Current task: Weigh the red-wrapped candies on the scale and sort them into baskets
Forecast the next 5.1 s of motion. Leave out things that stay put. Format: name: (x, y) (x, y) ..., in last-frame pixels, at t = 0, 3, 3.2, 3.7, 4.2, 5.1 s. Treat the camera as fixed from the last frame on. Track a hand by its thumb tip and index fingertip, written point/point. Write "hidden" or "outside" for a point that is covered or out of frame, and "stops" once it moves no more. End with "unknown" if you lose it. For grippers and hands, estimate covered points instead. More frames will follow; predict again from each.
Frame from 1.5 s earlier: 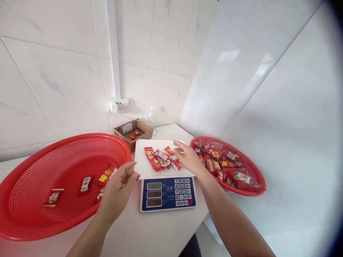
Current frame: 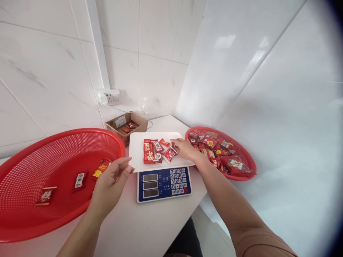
red candy packet with large white label: (158, 146) (158, 146) (158, 146) (157, 146) (108, 160) (86, 167)
long red packet with gold characters: (148, 151) (148, 151) (148, 151) (148, 151) (148, 151) (135, 141)
dark red candy with white emblem: (175, 148) (206, 159) stops
right hand: (176, 147)/(169, 140) (202, 151)/(201, 148) stops

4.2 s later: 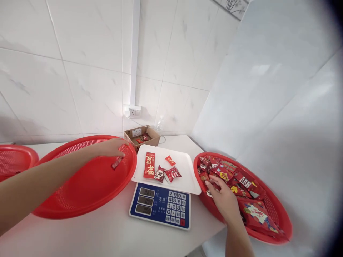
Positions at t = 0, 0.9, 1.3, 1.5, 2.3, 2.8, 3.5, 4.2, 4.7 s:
red candy packet with large white label: (116, 163) (100, 163) (92, 164) stops
long red packet with gold characters: (150, 166) (142, 151) (142, 156) (142, 159) (141, 187) stops
dark red candy with round white label: (160, 174) (160, 174) (160, 174) (162, 169) (122, 177) (118, 175) (114, 174) stops
red candy with white print: (173, 173) (173, 173) (173, 173) (173, 173) (173, 173) (178, 172) (115, 169) hidden hidden
tiny orange-red candy: (170, 161) (170, 161) (170, 161) (170, 161) (170, 161) (170, 161) (170, 161) (175, 161) (147, 155)
left hand: (131, 152)/(132, 147) (136, 156)/(142, 149) (149, 168)/(154, 159) (162, 176)/(166, 167) (141, 163)/(142, 158) (176, 179)/(181, 174) (120, 167)/(121, 167) (169, 161)/(178, 160) (145, 155)/(150, 157)

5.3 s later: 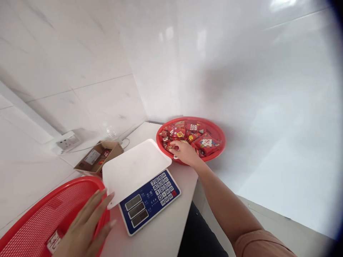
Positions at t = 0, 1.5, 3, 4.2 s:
dark red candy with white emblem: (176, 156) (139, 172) hidden (138, 175)
large red snack packet with colorful print: (207, 143) hidden (135, 167) (118, 166)
left hand: (112, 214)/(115, 191) (128, 200)/(130, 185) (129, 168)/(125, 164) (113, 172)/(105, 162)
right hand: (170, 149)/(169, 145) (194, 145)/(195, 133) (138, 155)/(140, 155) (139, 180)/(134, 174)

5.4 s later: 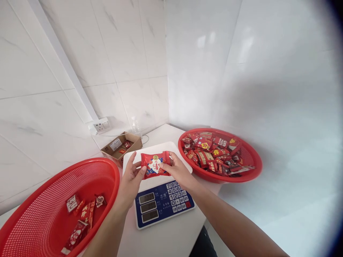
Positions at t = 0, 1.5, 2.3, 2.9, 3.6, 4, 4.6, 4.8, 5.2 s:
large red snack packet with colorful print: (156, 163) (154, 167) (155, 166) (155, 167) (153, 167) (151, 166) (138, 171) (137, 167) (129, 167)
small red candy with gold text: hidden hidden hidden hidden hidden hidden hidden (203, 145) (146, 168)
left hand: (146, 164)/(137, 152) (144, 168)/(138, 157) (143, 166)/(137, 158) (143, 167)/(137, 159) (141, 167)/(135, 159) (141, 168)/(136, 159) (130, 173)/(126, 164) (128, 172)/(122, 162) (126, 175)/(121, 165)
right hand: (159, 163)/(162, 155) (206, 166)/(199, 153) (207, 160)/(201, 155) (206, 156)/(202, 157) (202, 155)/(203, 156) (199, 162)/(203, 151) (209, 144)/(209, 146) (201, 141)/(201, 145) (156, 144)/(155, 145)

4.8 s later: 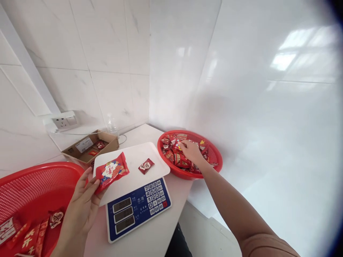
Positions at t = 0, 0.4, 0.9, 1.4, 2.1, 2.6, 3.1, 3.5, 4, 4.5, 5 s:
large red snack packet with colorful print: (111, 171) (101, 172) (99, 172) (105, 173) (105, 174) (122, 184) (116, 178) (117, 182) (129, 190) (121, 184) (122, 181)
small red candy with gold text: (181, 146) (127, 170) stops
maroon candy with small white marks: hidden hidden (165, 143) (167, 136) (145, 152) (150, 153) stops
left hand: (100, 178)/(92, 166) (97, 182)/(91, 170) (97, 182)/(90, 169) (98, 183)/(95, 170) (97, 183)/(97, 171) (100, 185)/(111, 177) (108, 187)/(115, 182) (109, 189)/(117, 178) (119, 199)/(120, 181) (105, 188)/(103, 177) (112, 191)/(114, 175)
right hand: (179, 142)/(179, 146) (136, 145)/(134, 145) (162, 147)/(160, 141) (169, 136)/(166, 137) (143, 158)/(139, 151) (131, 178)/(124, 172) (120, 191)/(121, 189) (124, 195)/(123, 197) (132, 172)/(137, 174) (131, 174)/(140, 175) (133, 171)/(138, 172)

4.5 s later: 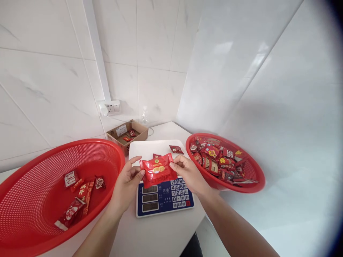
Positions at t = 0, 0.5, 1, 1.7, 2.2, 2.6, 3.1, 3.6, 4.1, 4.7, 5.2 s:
large red snack packet with colorful print: (158, 169) (158, 167) (158, 167) (158, 168) (143, 159) (148, 162) (145, 161) (144, 158) stops
left hand: (147, 168)/(142, 159) (152, 172)/(151, 160) (154, 179)/(151, 157) (152, 178)/(150, 158) (145, 170)/(139, 154) (150, 174)/(149, 167) (151, 176)/(148, 165) (151, 177)/(148, 170) (149, 176)/(147, 163) stops
right hand: (169, 162)/(173, 166) (169, 161)/(171, 163) (207, 166)/(202, 158) (208, 165)/(203, 159) (208, 164)/(203, 158) (208, 164)/(205, 158) (156, 165)/(153, 153) (161, 166)/(158, 156) (204, 152)/(201, 149) (240, 161)/(237, 158) (230, 167)/(233, 163)

